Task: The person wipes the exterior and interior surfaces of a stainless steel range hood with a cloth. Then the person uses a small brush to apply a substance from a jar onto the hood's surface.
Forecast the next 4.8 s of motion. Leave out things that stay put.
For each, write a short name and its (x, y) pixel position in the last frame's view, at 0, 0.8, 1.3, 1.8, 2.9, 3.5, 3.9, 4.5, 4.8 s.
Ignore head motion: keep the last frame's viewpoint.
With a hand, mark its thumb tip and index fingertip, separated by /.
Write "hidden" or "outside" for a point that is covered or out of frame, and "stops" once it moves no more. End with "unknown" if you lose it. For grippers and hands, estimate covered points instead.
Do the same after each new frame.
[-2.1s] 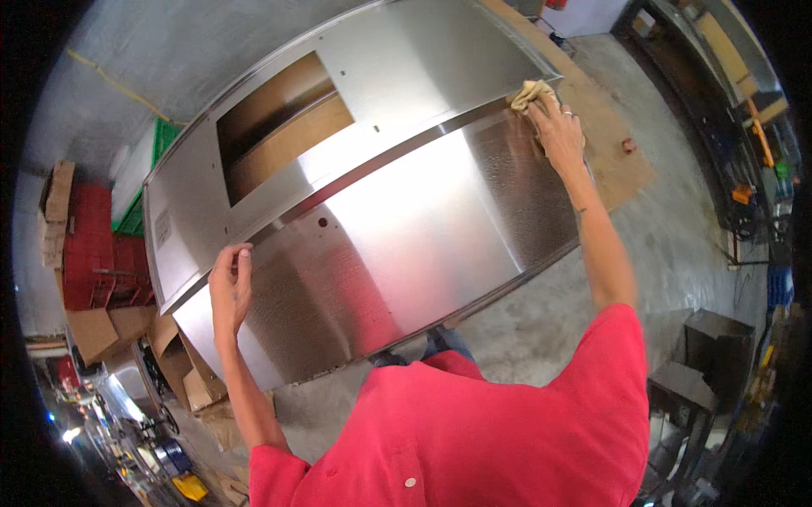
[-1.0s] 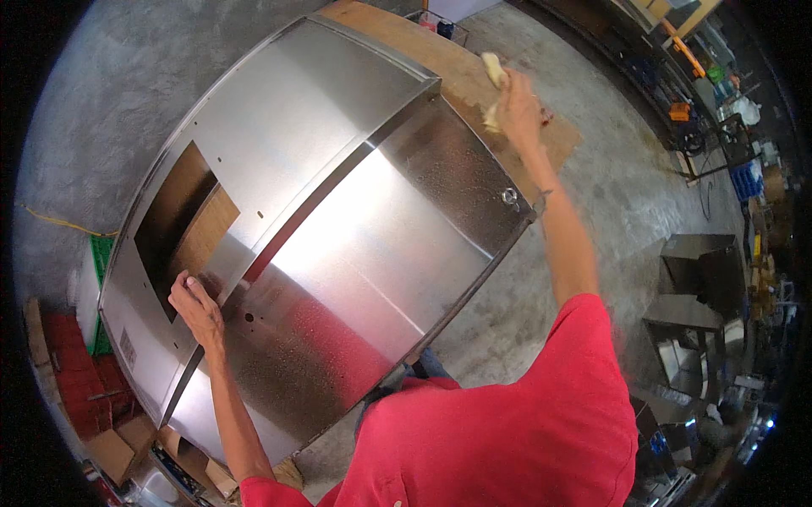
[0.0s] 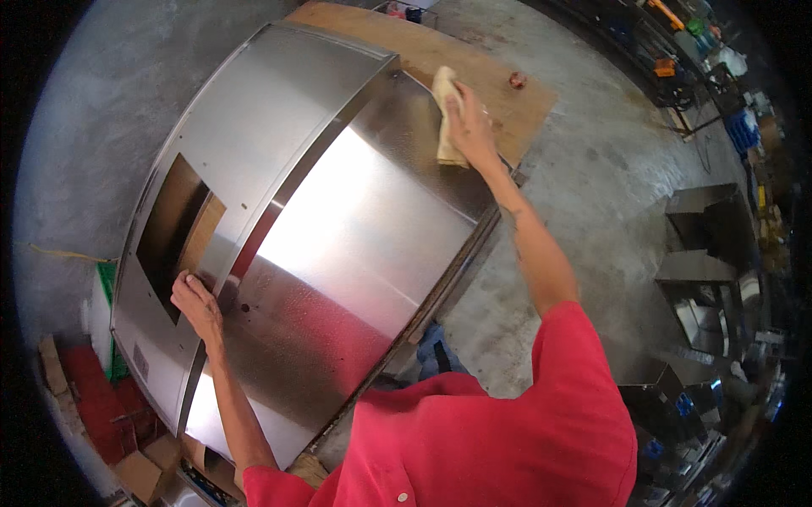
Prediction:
yellowish-tan wiping cloth: (445, 112) (291, 343) (453, 123) (348, 334) (413, 285) (501, 189) (373, 343) (475, 197) (346, 353)
left hand: (190, 277)/(184, 272) (192, 275)/(186, 271) (190, 274)/(185, 269) (188, 273)/(182, 266) (183, 273)/(178, 266) (180, 261)/(178, 264) (181, 245)/(176, 246) (181, 251)/(174, 250) (183, 260)/(177, 259)
right hand: (449, 100)/(455, 88) (300, 360)/(277, 352) (451, 136)/(452, 117) (354, 358)/(338, 341) (420, 308)/(418, 288) (492, 200)/(491, 195) (368, 368)/(371, 355) (463, 219)/(475, 199) (355, 384)/(348, 363)

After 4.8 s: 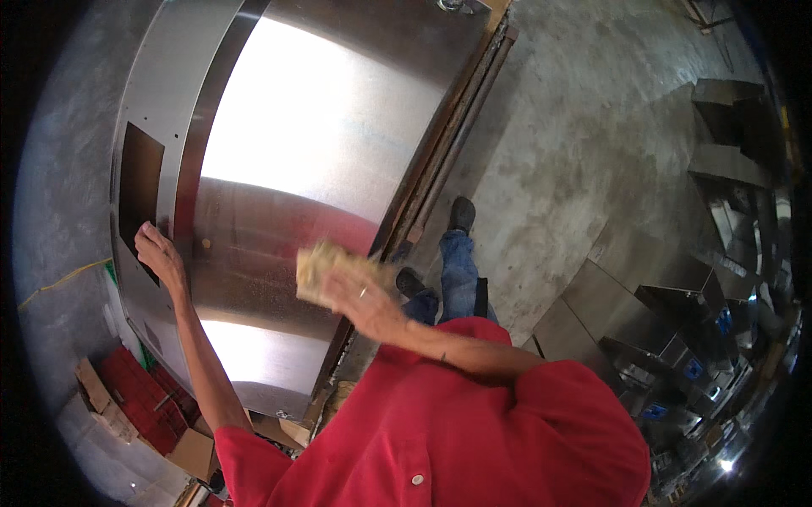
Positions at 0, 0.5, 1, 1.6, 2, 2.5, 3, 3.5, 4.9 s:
yellowish-tan wiping cloth: (324, 271) (380, 53) (314, 251) (292, 350) (252, 115) (225, 211) (251, 206) (248, 292) (220, 329)
left hand: (147, 223)/(146, 225) (164, 296)/(174, 279) (353, 400)/(361, 395) (360, 385)/(364, 381) (371, 388)/(380, 387) (392, 391)/(399, 389) (383, 393)/(389, 389) (421, 401)/(426, 398) (417, 396)/(420, 392)
right hand: (342, 306)/(325, 283) (376, 64)/(390, 33) (330, 280)/(318, 251) (301, 355)/(309, 339) (241, 139)/(262, 98) (238, 242)/(221, 219) (248, 226)/(259, 192) (262, 306)/(237, 287) (229, 341)/(210, 324)

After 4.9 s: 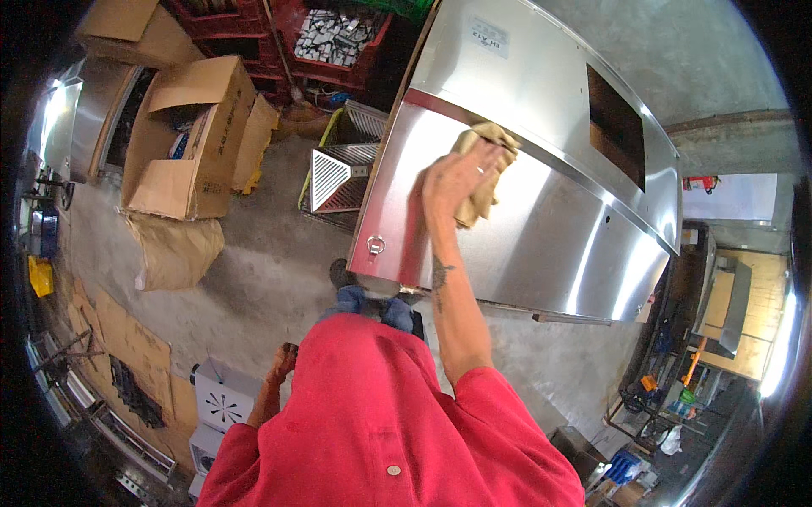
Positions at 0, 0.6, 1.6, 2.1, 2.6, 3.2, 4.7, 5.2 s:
yellowish-tan wiping cloth: (483, 158) (322, 202) (451, 254) (353, 216) (418, 252) (335, 239) (563, 286) (320, 211)
left hand: (303, 349)/(301, 346) (284, 291)/(290, 292) (395, 395)/(394, 391) (409, 400)/(414, 395) (411, 398)/(415, 393) (458, 389)/(460, 381) (482, 400)/(485, 393) (502, 403)/(503, 394)
right hand: (452, 157)/(486, 144) (335, 205)/(334, 190) (466, 280)/(442, 271) (371, 224)/(353, 200) (449, 270)/(416, 268) (359, 247)/(330, 250) (564, 279)/(558, 272) (339, 229)/(327, 224)

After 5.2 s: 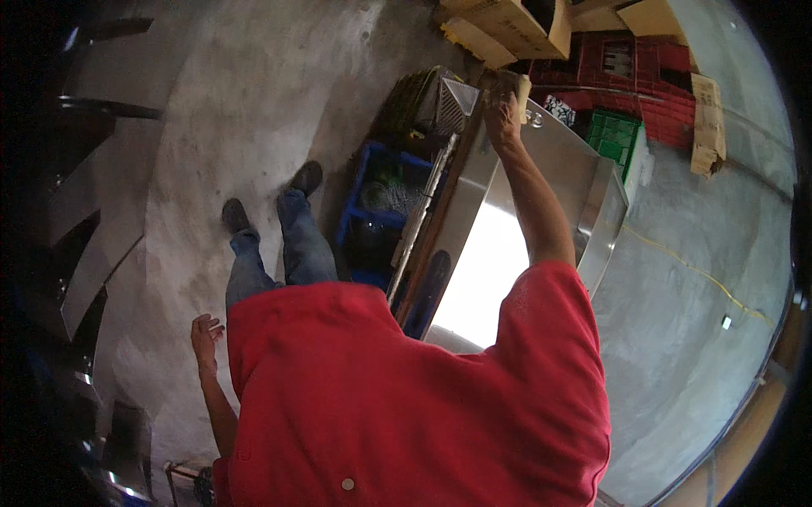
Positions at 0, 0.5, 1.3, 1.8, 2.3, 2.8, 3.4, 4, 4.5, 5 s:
yellowish-tan wiping cloth: (511, 91) (463, 209) (373, 367) (508, 177) (550, 85) (505, 67) (494, 140) (457, 64) (342, 277) (309, 295)
stainless steel range hood: (533, 234) (533, 234) (533, 234) (533, 234) (533, 234) (533, 234) (533, 234) (533, 234) (533, 234) (490, 315)
left hand: (202, 314)/(209, 313) (196, 300)/(204, 300) (191, 301)/(194, 303) (193, 140)/(197, 145) (514, 54)/(507, 58) (510, 74)/(506, 75) (487, 132)/(480, 132) (456, 63)/(453, 66) (405, 274)/(385, 277) (386, 273)/(388, 272)
right hand: (486, 101)/(490, 93) (432, 230)/(437, 229) (372, 362)/(371, 354) (516, 215)/(530, 180) (574, 95)/(557, 83) (611, 230)/(611, 242) (599, 230)/(605, 239) (527, 175)/(519, 177) (351, 297)/(344, 290) (320, 308)/(326, 310)

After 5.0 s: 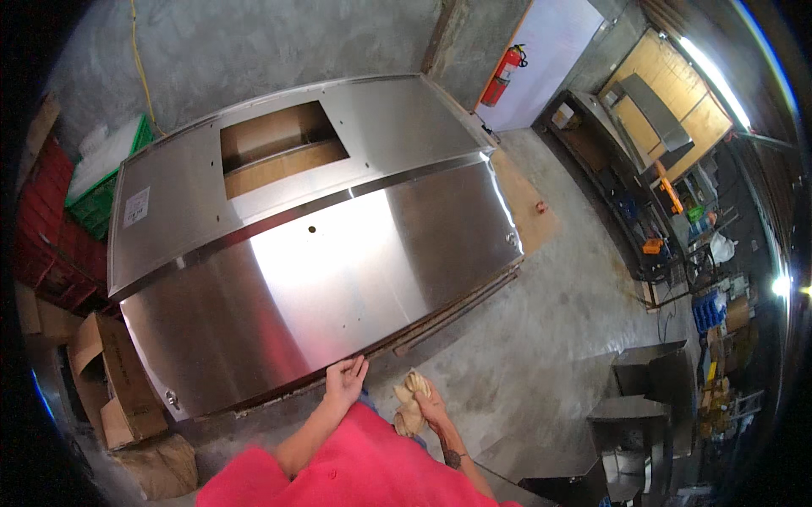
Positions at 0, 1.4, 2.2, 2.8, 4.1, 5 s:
yellowish-tan wiping cloth: (410, 403) (497, 412) (523, 255) (582, 29) (600, 86) outside
stainless steel range hood: (311, 241) (382, 273) (340, 133) (315, 125) (290, 112) (299, 107)
left hand: (350, 361)/(349, 358) outside/(404, 486) (175, 266)/(164, 149) (124, 115)/(135, 89) (144, 19)/(156, 4) outside
right hand: (413, 390)/(413, 376) (515, 393)/(473, 349) (577, 204)/(490, 190) (561, 64)/(601, 34) (631, 66)/(634, 63) outside

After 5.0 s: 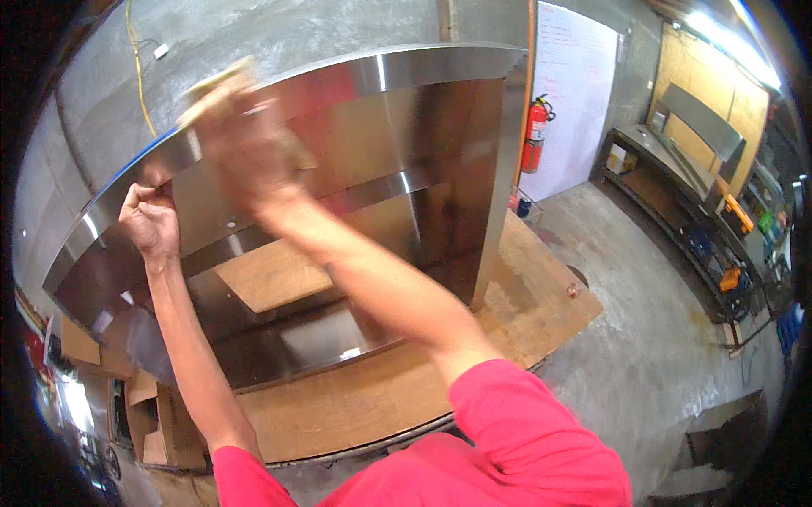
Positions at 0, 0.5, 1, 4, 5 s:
yellowish-tan wiping cloth: (228, 99) (468, 51) (502, 70) (458, 365) (39, 276)
stainless steel range hood: (304, 222) (314, 217) (315, 214) (318, 274) (116, 343)
left hand: (149, 186)/(153, 173) (136, 191)/(143, 171) (122, 200)/(127, 181) (140, 146)/(142, 156) (163, 425)/(170, 418)
right hand: (218, 135)/(221, 107) (458, 80)/(443, 60) (502, 107)/(506, 71) (455, 350)/(460, 344) unknown

